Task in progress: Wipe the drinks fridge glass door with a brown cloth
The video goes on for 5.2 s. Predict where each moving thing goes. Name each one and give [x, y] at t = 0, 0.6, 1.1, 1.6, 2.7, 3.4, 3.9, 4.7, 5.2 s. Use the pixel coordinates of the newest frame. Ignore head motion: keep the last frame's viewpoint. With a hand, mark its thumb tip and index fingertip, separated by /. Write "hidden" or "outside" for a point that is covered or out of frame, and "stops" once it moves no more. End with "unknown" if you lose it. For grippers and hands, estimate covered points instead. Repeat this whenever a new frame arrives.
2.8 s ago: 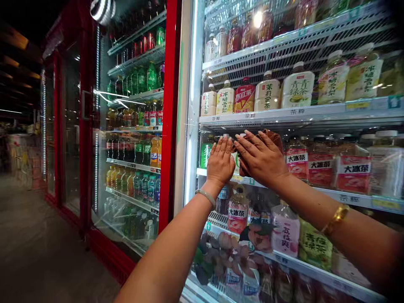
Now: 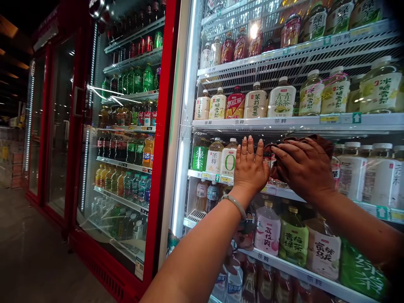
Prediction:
brown cloth: [302, 157] [309, 150] [306, 150] [299, 159] [304, 159] [334, 154] [368, 176] [378, 161] [382, 172]
left hand: [265, 162]/[261, 141] [265, 162]/[261, 141] [263, 161]/[260, 140] [263, 160]/[260, 141] [262, 160]/[261, 140] [261, 160]/[260, 139] [318, 166]/[328, 138] [324, 173]/[327, 146] [325, 173]/[327, 146]
right hand: [279, 160]/[272, 145] [284, 154]/[281, 141] [282, 153]/[279, 141] [278, 166]/[271, 157] [281, 164]/[273, 156] [306, 160]/[300, 148] [326, 183]/[322, 167] [340, 165]/[330, 154] [345, 177]/[336, 164]

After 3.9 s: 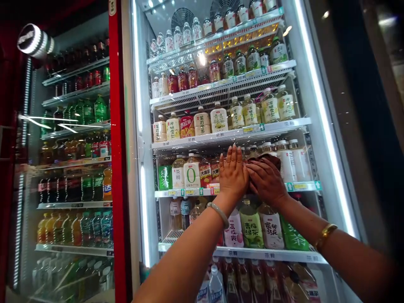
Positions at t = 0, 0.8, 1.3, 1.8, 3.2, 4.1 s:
brown cloth: [265, 169] [268, 158] [271, 165] [284, 171] [300, 189] [288, 220]
left hand: [242, 168]/[239, 148] [248, 172]/[243, 153] [249, 172]/[243, 153] [248, 172]/[243, 153] [256, 202]/[250, 184] [259, 224]/[252, 205]
right hand: [249, 179]/[242, 169] [253, 165]/[246, 158] [258, 173]/[250, 165] [267, 178]/[262, 170] [284, 192]/[279, 183] [272, 221]/[272, 211]

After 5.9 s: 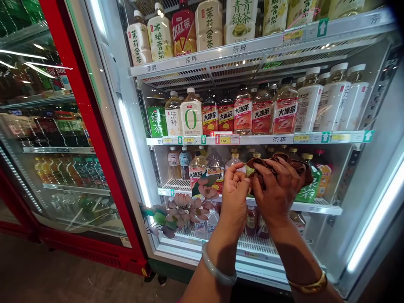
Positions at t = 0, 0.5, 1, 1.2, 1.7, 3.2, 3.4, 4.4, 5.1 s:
brown cloth: [280, 171] [279, 171] [276, 167] [275, 169] [276, 173] [283, 166] [267, 171] [268, 174] [253, 179]
left hand: [252, 177]/[242, 165] [241, 187]/[235, 173] [227, 173]/[223, 183] [227, 177]/[224, 183] [225, 184]/[222, 183] [232, 177]/[234, 160] [241, 176]/[242, 153] [238, 183]/[226, 156] [231, 188]/[222, 160]
right hand: [256, 174]/[257, 165] [256, 175]/[256, 167] [253, 172]/[253, 163] [252, 173]/[252, 164] [256, 176]/[257, 168] [260, 173]/[261, 163] [245, 179]/[242, 172] [244, 179]/[244, 171] [233, 185]/[229, 177]

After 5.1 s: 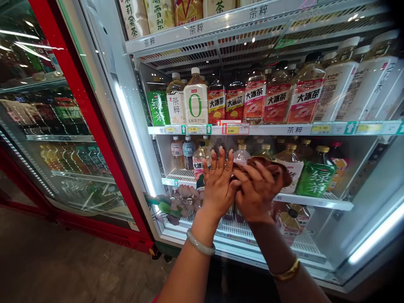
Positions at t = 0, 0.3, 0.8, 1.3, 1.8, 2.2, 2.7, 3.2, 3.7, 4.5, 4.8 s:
brown cloth: [264, 173] [294, 167] [273, 172] [266, 176] [268, 176] [266, 177] [270, 176] [268, 169] [264, 177] [316, 176] [303, 176]
left hand: [240, 182]/[230, 153] [243, 180]/[230, 152] [245, 187]/[233, 161] [245, 187]/[233, 160] [241, 186]/[232, 161] [241, 186]/[231, 161] [245, 188]/[234, 161] [243, 190]/[230, 162] [245, 188]/[232, 161] [266, 194]/[252, 165] [280, 198]/[263, 166]
right hand: [241, 179]/[237, 170] [266, 171]/[268, 162] [251, 178]/[249, 168] [244, 184]/[245, 169] [239, 181]/[238, 164] [238, 180]/[237, 164] [243, 182]/[242, 169] [242, 175]/[243, 164] [241, 185]/[238, 174] [287, 181]/[293, 167] [277, 187]/[276, 175]

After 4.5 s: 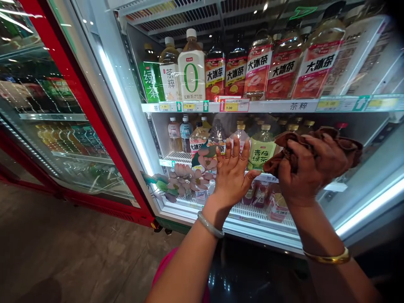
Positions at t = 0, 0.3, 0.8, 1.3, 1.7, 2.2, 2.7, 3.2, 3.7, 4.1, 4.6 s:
brown cloth: [313, 151] [299, 153] [309, 162] [325, 165] [356, 167] [400, 177] [356, 177] [320, 176] [297, 165] [303, 163] [251, 166]
left hand: [260, 171]/[247, 141] [273, 175]/[259, 143] [291, 181]/[272, 146] [301, 186]/[285, 149] [310, 193]/[296, 155] [312, 200]/[301, 160] [312, 199]/[299, 160] [301, 193]/[288, 157] [272, 184]/[263, 151] [255, 178]/[245, 147] [232, 173]/[224, 144]
right hand: [282, 158]/[290, 143] [271, 165]/[271, 152] [275, 169]/[275, 157] [288, 168]/[292, 156] [326, 168]/[341, 153] [371, 174]/[400, 158] unknown

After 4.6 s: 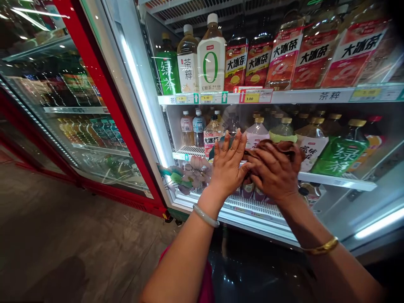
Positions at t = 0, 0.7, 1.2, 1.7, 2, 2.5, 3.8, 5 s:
brown cloth: [274, 158] [285, 148] [269, 160] [276, 160] [307, 154] [271, 168] [271, 162] [281, 151]
left hand: [255, 164]/[245, 135] [248, 161]/[239, 134] [240, 154]/[240, 134] [241, 153]/[240, 133] [240, 153]/[240, 134] stops
right hand: [253, 169]/[249, 157] [261, 161]/[261, 148] [248, 170]/[245, 156] [253, 169]/[253, 156] [278, 163]/[284, 149] [250, 175]/[245, 165] [247, 172]/[245, 161] [255, 161]/[258, 146]

